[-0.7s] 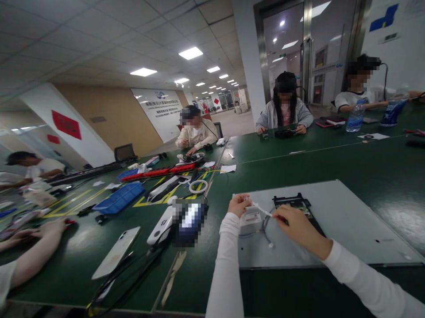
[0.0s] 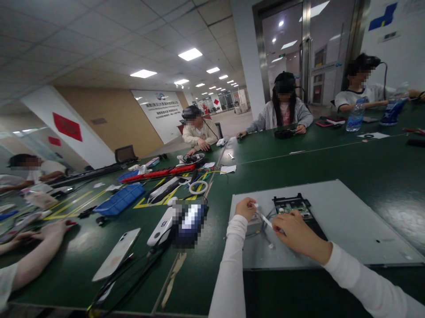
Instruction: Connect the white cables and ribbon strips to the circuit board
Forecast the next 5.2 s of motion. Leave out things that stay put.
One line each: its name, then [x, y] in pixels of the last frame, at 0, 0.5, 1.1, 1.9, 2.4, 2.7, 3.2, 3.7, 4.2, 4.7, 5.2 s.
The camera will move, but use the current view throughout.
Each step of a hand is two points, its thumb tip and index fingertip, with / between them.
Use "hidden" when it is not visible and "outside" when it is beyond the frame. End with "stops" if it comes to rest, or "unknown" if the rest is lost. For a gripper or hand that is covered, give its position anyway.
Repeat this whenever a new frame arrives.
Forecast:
long white ribbon strip: [265, 219] [265, 219] [266, 221] [267, 222] [269, 225] [270, 225] [275, 229] [275, 229] [273, 226] [262, 211] [262, 211]
short white ribbon strip: hidden hidden hidden hidden hidden hidden hidden [278, 214] [302, 202] [307, 220] [313, 220]
left hand: [255, 210]/[257, 204] [256, 211]/[256, 205] [263, 217]/[260, 205] [264, 217]/[259, 204] [259, 201]/[258, 200] [265, 198]/[266, 197] [280, 202]/[282, 201] [279, 200]/[278, 200] [270, 196]/[266, 190] [299, 219]/[302, 216] [303, 227]/[308, 226]
right hand: [278, 230]/[276, 232] [278, 230]/[277, 234] [276, 236]/[277, 236] [274, 233]/[277, 237] [278, 217]/[273, 218] [278, 213]/[274, 210] [278, 209]/[277, 207] [281, 204]/[281, 206] [306, 199]/[307, 196] [316, 215]/[316, 216] [319, 217]/[318, 215]

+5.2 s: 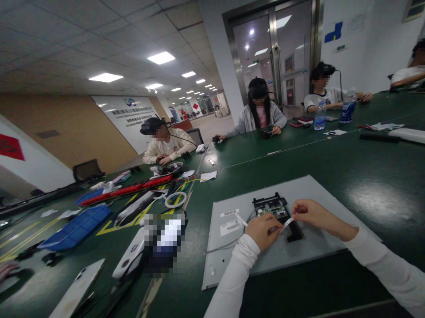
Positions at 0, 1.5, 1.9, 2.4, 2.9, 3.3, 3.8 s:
left hand: [280, 230]/[285, 229] [284, 238]/[287, 232] [285, 238]/[287, 233] [285, 238]/[288, 232] [285, 238]/[286, 234] [285, 238]/[287, 233] [276, 229]/[282, 211]
right hand: [294, 218]/[293, 216] [302, 220]/[301, 221] [300, 222]/[301, 222] [302, 221]/[303, 220] [303, 220]/[303, 219] [302, 221]/[303, 220] [303, 213]/[301, 213]

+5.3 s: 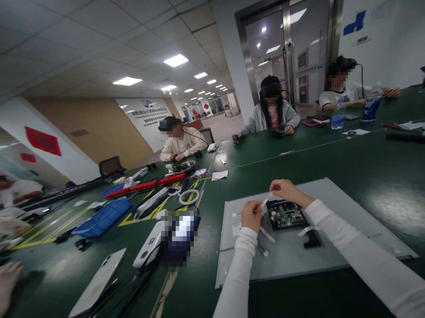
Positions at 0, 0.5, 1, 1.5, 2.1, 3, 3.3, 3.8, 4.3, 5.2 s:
left hand: [259, 209]/[263, 205] [261, 212]/[268, 209] [262, 213]/[269, 210] [261, 215]/[269, 211] [261, 215]/[268, 211] [259, 214]/[266, 213] [259, 214]/[266, 212] [256, 215]/[263, 215] [258, 216]/[266, 210] [258, 215]/[265, 212]
right hand: [274, 191]/[272, 192] [278, 195]/[274, 193] [280, 194]/[276, 195] [278, 195]/[275, 197] [278, 196]/[274, 200] [283, 195]/[278, 199] [285, 195]/[276, 198] [284, 193]/[280, 197] [285, 198]/[275, 200] [286, 196]/[275, 199]

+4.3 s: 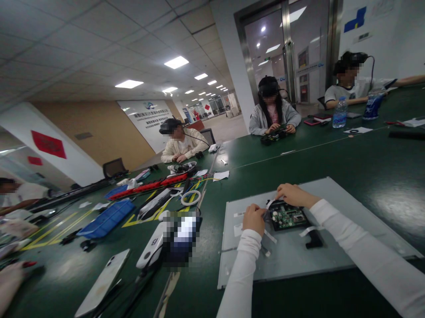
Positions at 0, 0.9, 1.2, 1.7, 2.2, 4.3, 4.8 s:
left hand: [260, 216]/[267, 211] [259, 216]/[266, 212] [258, 216]/[266, 213] [258, 216]/[265, 214] [259, 216]/[268, 208] [259, 216]/[263, 214] [273, 234]/[255, 209]

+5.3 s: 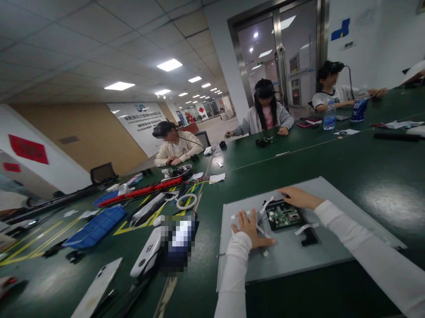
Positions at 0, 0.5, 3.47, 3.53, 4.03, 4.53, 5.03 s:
grey metal panel: [303, 231] [301, 234] [378, 175] stops
circuit board in black bracket with wires: [284, 216] [284, 216] hidden hidden hidden [393, 141] [280, 185]
short white ribbon strip: [303, 229] [303, 229] hidden hidden hidden hidden [301, 183]
left hand: [274, 244]/[252, 210] [261, 217]/[248, 208] unknown
right hand: [286, 199]/[277, 191] [337, 241]/[317, 213] unknown

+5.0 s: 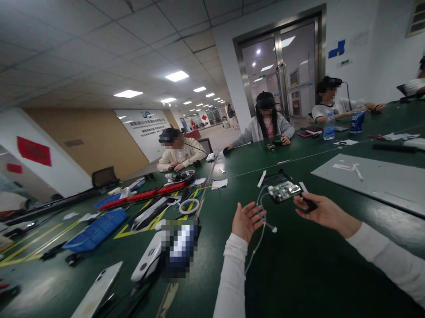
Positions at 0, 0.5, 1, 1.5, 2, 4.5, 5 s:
grey metal panel: [375, 179] [375, 179] [375, 179] [375, 179] [375, 179] [375, 179] [358, 186]
circuit board in black bracket with wires: [284, 190] [279, 214] [281, 220] stops
short white ribbon strip: [303, 188] [297, 210] [301, 226] [304, 226] [294, 230] [239, 198] [236, 189]
short white ribbon strip: [262, 178] [260, 209] [262, 211] [260, 200] [286, 206] [260, 213] [258, 203]
left hand: [242, 203]/[256, 203] [259, 213]/[258, 215] [259, 217]/[258, 217] [259, 211]/[257, 211] [292, 227]/[286, 213] [261, 215]/[249, 201] [258, 207]/[246, 193]
right hand: [305, 196]/[301, 194] [297, 215]/[292, 213] [300, 227]/[295, 218] [304, 228]/[305, 225] [292, 232]/[297, 232] unknown

